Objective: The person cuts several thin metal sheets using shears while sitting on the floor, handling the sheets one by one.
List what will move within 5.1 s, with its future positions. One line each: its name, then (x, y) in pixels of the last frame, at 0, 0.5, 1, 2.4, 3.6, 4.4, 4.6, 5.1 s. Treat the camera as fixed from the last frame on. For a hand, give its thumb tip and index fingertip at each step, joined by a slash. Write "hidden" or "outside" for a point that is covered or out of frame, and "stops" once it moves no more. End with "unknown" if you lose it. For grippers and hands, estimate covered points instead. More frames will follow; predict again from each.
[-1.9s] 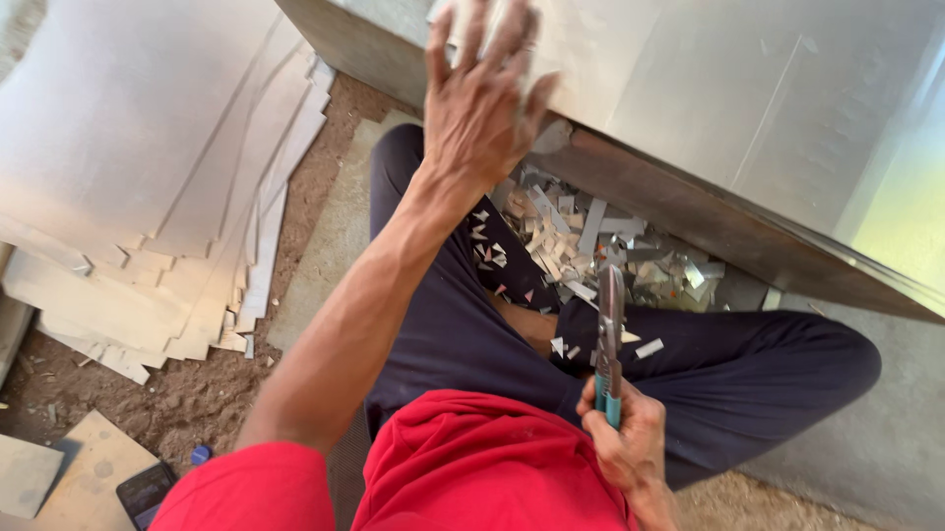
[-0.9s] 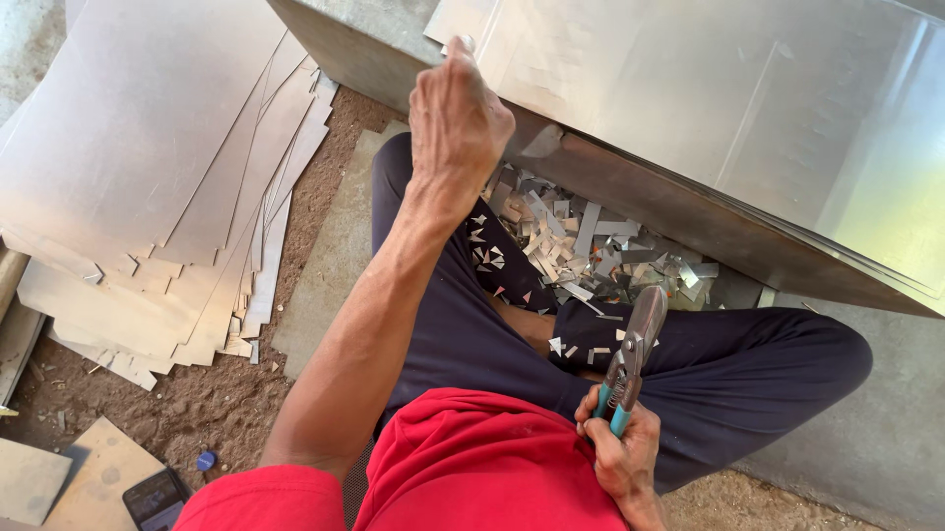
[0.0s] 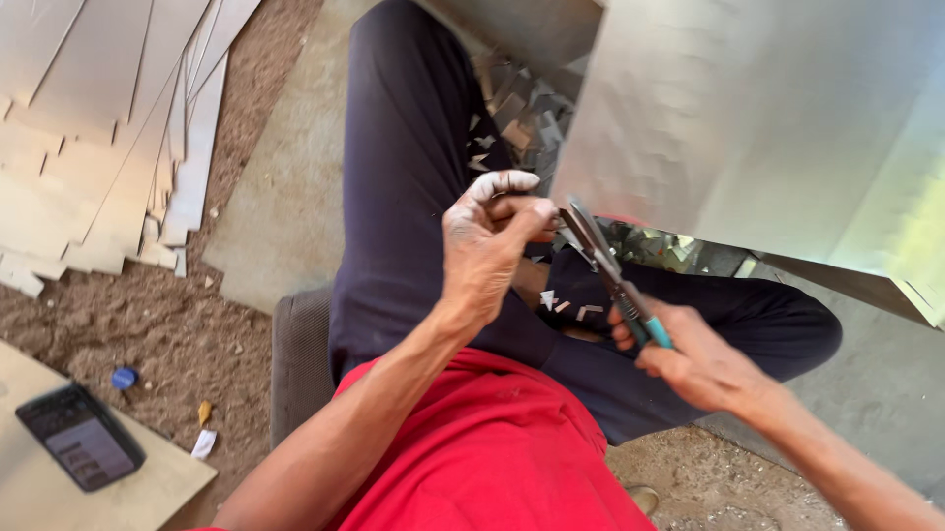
teal-handled metal shears: (613, 277) (622, 265) (650, 379) (621, 312) (622, 370) (635, 308) (634, 308) (647, 361)
thin metal sheet: (768, 118) (733, 140) (724, 167) hidden (665, 211) (680, 191) (676, 193) (628, 152)
left hand: (544, 205)/(533, 183) (544, 202)/(508, 191) (642, 182)/(642, 211) unknown
right hand: (646, 355)/(616, 321) (669, 325)/(669, 328) (625, 433)/(612, 426) (620, 383)/(613, 377) (588, 438)/(572, 399) (650, 390)/(627, 357) (644, 381)/(638, 371) (598, 418)/(587, 394)

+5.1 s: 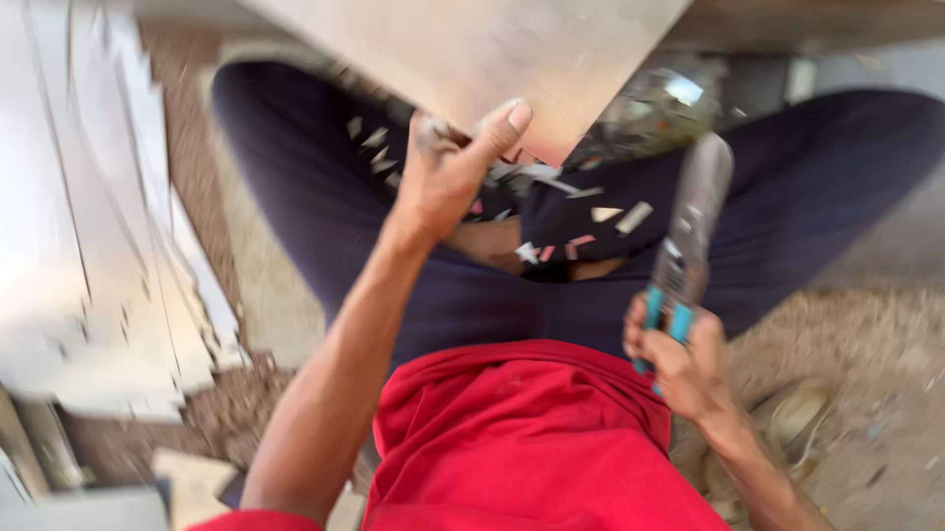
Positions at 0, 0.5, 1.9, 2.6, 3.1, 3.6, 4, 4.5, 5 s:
teal-handled metal shears: (682, 251) (661, 245) (705, 268) (623, 238) (550, 219) (558, 224) (637, 259) (638, 286) (640, 270)
thin metal sheet: (487, 52) (524, 26) outside outside (632, 22) (622, 47) (488, 84) (534, 104) (525, 123)
left hand: (529, 119)/(531, 127) (686, 159)/(675, 143) (642, 178)/(630, 158) (321, 30)/(353, 48) (468, 145)/(470, 137) (431, 51)/(429, 114) (535, 139)/(541, 160) (645, 167)/(646, 166) (636, 181)/(632, 171)
right hand: (648, 338)/(628, 317) (611, 328)/(600, 270) (661, 347)/(649, 335) (618, 333)/(593, 306) (555, 324)/(534, 292) (559, 313)/(552, 310) (614, 351)/(591, 300) (589, 372)/(582, 296) (590, 350)/(579, 313)

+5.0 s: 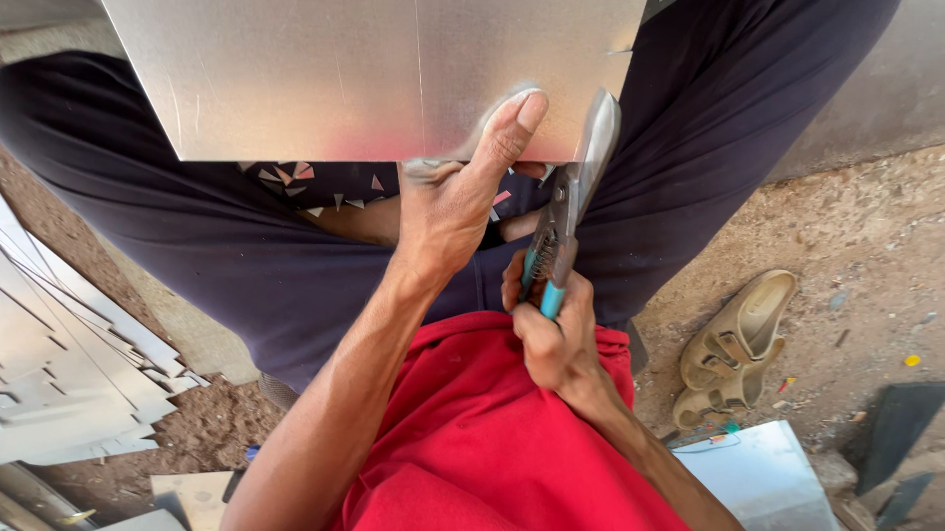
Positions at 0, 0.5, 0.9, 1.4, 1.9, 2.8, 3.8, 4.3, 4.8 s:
teal-handled metal shears: (567, 214) (570, 193) (602, 160) (523, 116) (539, 104) (537, 168) (587, 202) (584, 211) (597, 192)
thin metal sheet: (384, 74) (372, 59) outside outside outside outside (384, 19) (389, 27) (416, 29)
left hand: (530, 124)/(531, 106) (492, 103)/(493, 106) (410, 110)/(388, 91) (351, 134)/(292, 72) (341, 140)/(291, 74) (397, 129)/(372, 56) (506, 112)/(552, 117) (530, 106)/(538, 83) (552, 81)/(551, 57)
right hand: (525, 312)/(510, 272) (532, 274)/(522, 256) (601, 259)/(596, 249) (598, 217)/(545, 174) (609, 192)/(585, 175) (568, 278)/(546, 259) (562, 311)/(538, 257) (567, 304)/(549, 278) (577, 289)/(559, 276)

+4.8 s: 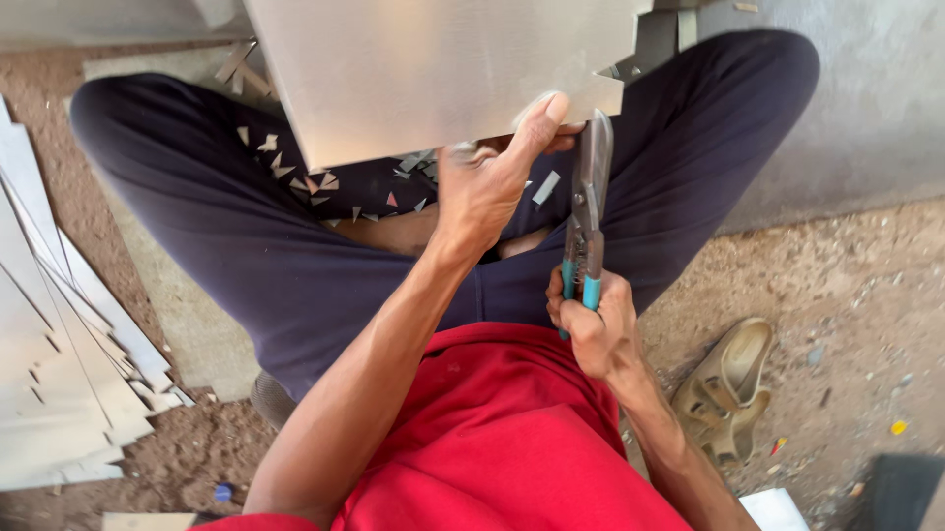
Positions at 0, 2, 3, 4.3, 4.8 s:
teal-handled metal shears: (586, 221) (453, 208) (506, 215) (544, 235) (541, 225)
thin metal sheet: (443, 71) outside stops
thin metal sheet: outside outside outside (337, 50) (349, 74)
left hand: (550, 115)/(548, 101) outside (294, 70)/(307, 82) (411, 102)/(447, 117) (467, 116)/(486, 108)
right hand: (569, 308)/(552, 299) (482, 286)/(477, 285) (519, 298)/(506, 289) (535, 320)/(510, 274) (530, 316)/(506, 263)

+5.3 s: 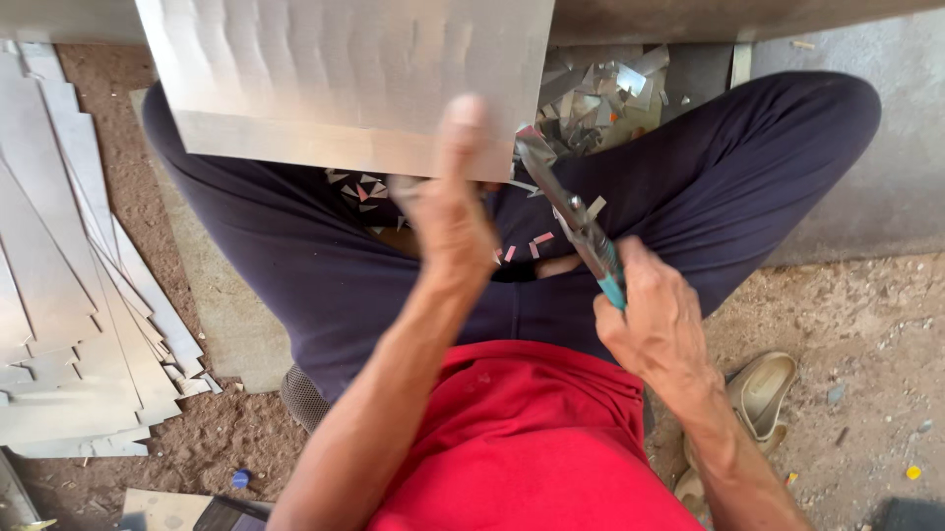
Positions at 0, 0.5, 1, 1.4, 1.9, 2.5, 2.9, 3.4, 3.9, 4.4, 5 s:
teal-handled metal shears: (576, 221) (622, 251) (607, 248) (603, 239) (610, 242) (547, 170) (539, 167) (628, 173) (642, 260) (611, 245) (552, 249)
thin metal sheet: (347, 81) (352, 71) (398, 64) (508, 75) (518, 94) outside outside outside (489, 20) (503, 38) (631, 53)
left hand: (487, 105)/(482, 104) (522, 153)/(509, 142) (460, 133)/(473, 124) (604, 151)/(598, 129) (618, 134)/(615, 121) (413, 141)/(352, 78) (414, 141)/(349, 71) (506, 138)/(500, 100) (447, 138)/(445, 114) (300, 66)/(303, 73) (461, 160)/(415, 148)
right hand: (609, 292)/(611, 279) (593, 327)/(581, 317) (580, 331)/(561, 307) (569, 326)/(553, 293) (569, 321)/(552, 300) (602, 253)/(569, 221) (603, 249)/(557, 208) (677, 249)/(654, 230) (657, 345)/(626, 316) (618, 320)/(602, 306) (578, 340)/(550, 297)

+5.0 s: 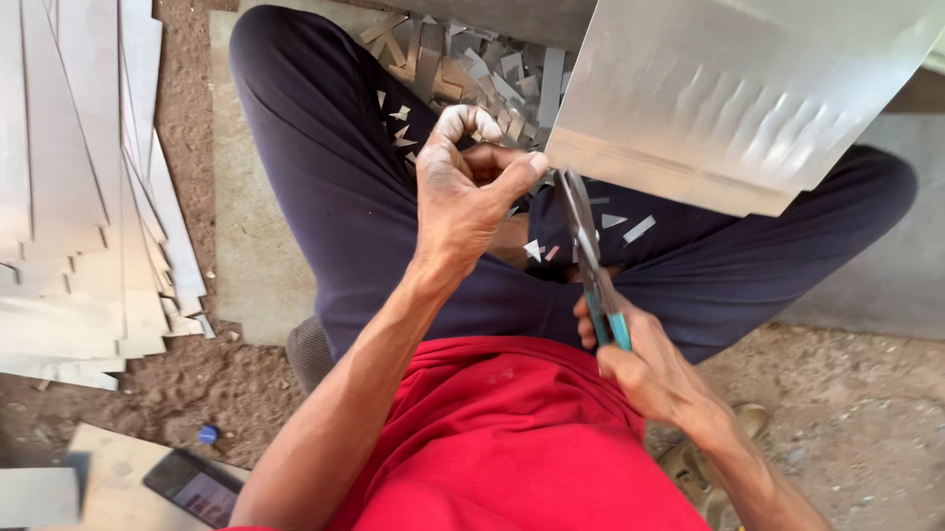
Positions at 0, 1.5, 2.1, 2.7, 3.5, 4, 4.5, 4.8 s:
teal-handled metal shears: (591, 263) (598, 224) (614, 170) (718, 274) (608, 262) (604, 276) (635, 291) (634, 276)
thin metal sheet: (738, 91) outside outside outside (751, 123) (756, 132) (591, 55) (595, 70)
left hand: (538, 158)/(496, 136) (428, 82)/(430, 66) (468, 142)/(431, 139) (519, 36)/(548, 56) (602, 158)/(609, 154) (641, 10)/(593, 82) (702, 174)/(681, 166) (695, 181)/(677, 170)
right hand: (602, 353)/(577, 309) (646, 302)/(614, 269) (667, 237)/(669, 225) (700, 338)/(690, 331) (581, 352)/(564, 324) (593, 364)/(573, 340) (597, 359)/(581, 324) (591, 349)/(577, 323)

